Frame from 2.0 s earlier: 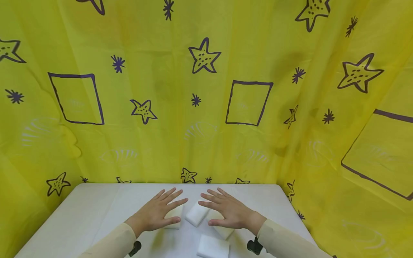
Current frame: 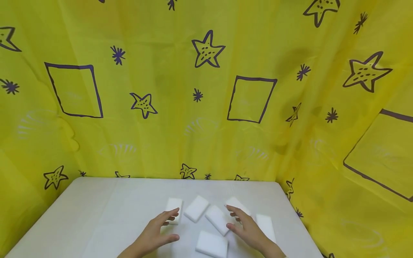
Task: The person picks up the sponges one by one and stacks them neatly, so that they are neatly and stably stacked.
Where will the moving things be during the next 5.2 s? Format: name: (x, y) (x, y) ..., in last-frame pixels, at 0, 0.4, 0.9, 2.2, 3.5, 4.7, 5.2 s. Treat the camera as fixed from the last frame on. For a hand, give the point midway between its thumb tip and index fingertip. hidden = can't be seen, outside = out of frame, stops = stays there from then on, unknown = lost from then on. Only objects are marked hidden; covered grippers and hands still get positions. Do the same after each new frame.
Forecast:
white rectangular sponge: (212, 244) (212, 244) (212, 244) (212, 244) (212, 245) (209, 244) (203, 245)
left hand: (182, 224) (186, 229) (191, 234) (201, 238) (205, 242) (202, 243) (196, 244)
right hand: (230, 216) (230, 218) (229, 222) (227, 224) stops

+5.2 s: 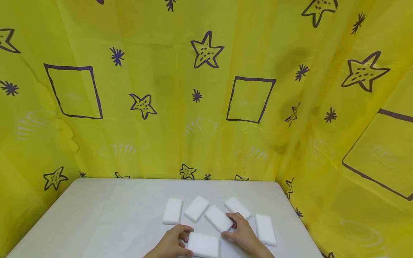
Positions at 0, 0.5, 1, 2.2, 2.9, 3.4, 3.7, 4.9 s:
white rectangular sponge: (203, 245) (197, 246) (192, 247) (186, 244) stops
white rectangular sponge: (219, 219) (219, 219) (219, 219) (219, 219) (219, 220) (217, 222) (216, 224) (209, 231)
left hand: (196, 244) (190, 247) (184, 249) (178, 245) stops
right hand: (226, 225) (226, 226) (226, 226) (226, 225) (226, 227) (225, 229) (224, 230) (219, 235)

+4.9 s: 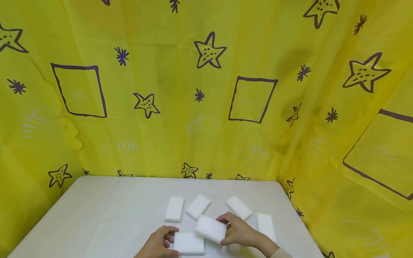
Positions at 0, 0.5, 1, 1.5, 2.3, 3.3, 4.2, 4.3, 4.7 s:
white rectangular sponge: (189, 244) (188, 244) (186, 246) (187, 248) (188, 251) stops
white rectangular sponge: (211, 229) (206, 232) (202, 234) (197, 236) (194, 238) (190, 240) stops
right hand: (220, 233) (216, 236) (213, 238) (209, 239) (204, 240) (201, 242) stops

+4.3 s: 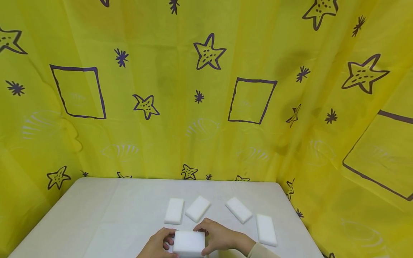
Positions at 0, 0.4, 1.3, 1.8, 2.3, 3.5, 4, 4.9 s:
right hand: (200, 244) (200, 244) (200, 244) (200, 244) (200, 244) (214, 225) (231, 211) (243, 208)

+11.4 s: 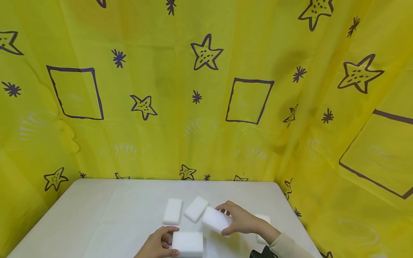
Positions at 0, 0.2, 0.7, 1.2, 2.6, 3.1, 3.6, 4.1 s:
white rectangular sponge: (188, 242) (188, 242) (188, 242) (187, 243) (184, 248) (184, 250) stops
white rectangular sponge: (216, 220) (214, 221) (207, 223) (203, 228) (194, 235) (192, 236) (190, 238) (189, 238)
right hand: (221, 223) (218, 223) (212, 226) (208, 231) (200, 238) (197, 240) stops

